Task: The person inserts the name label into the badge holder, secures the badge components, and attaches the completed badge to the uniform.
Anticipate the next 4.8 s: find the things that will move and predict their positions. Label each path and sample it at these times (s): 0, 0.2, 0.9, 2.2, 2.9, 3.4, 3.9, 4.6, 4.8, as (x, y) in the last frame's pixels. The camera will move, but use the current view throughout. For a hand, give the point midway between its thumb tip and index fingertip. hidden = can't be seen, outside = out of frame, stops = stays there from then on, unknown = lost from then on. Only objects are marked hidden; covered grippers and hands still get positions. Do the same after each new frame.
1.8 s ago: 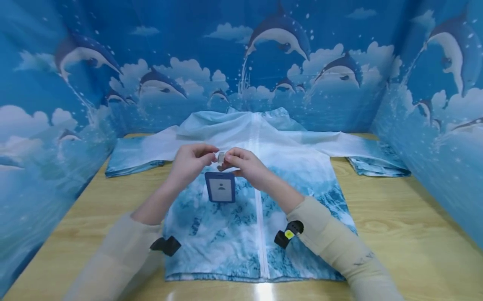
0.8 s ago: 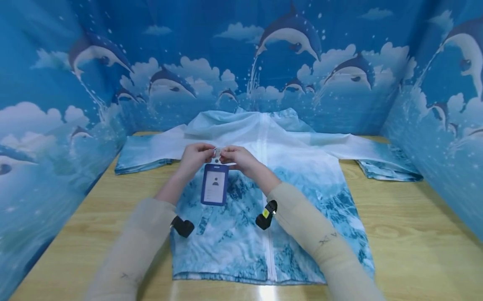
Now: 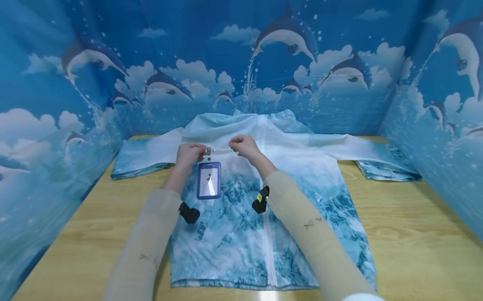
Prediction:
blue ID badge holder with metal clip: (209, 178) (209, 178) (211, 179) (212, 179) (217, 177) stops
left hand: (204, 147) (206, 148) (212, 152) (215, 153) (220, 152) stops

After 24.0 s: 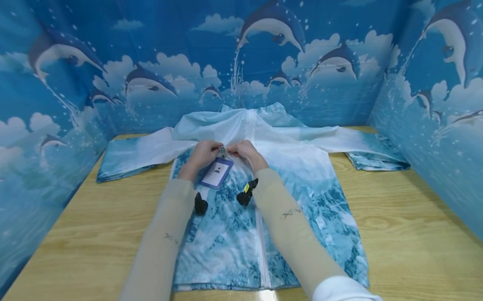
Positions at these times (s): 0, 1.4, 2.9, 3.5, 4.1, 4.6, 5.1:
left hand: (222, 148) (222, 149) (221, 149) (220, 148) (212, 147) (205, 149) (198, 156)
right hand: (226, 148) (227, 150) (226, 149) (226, 148) (227, 146) (240, 133) (269, 138)

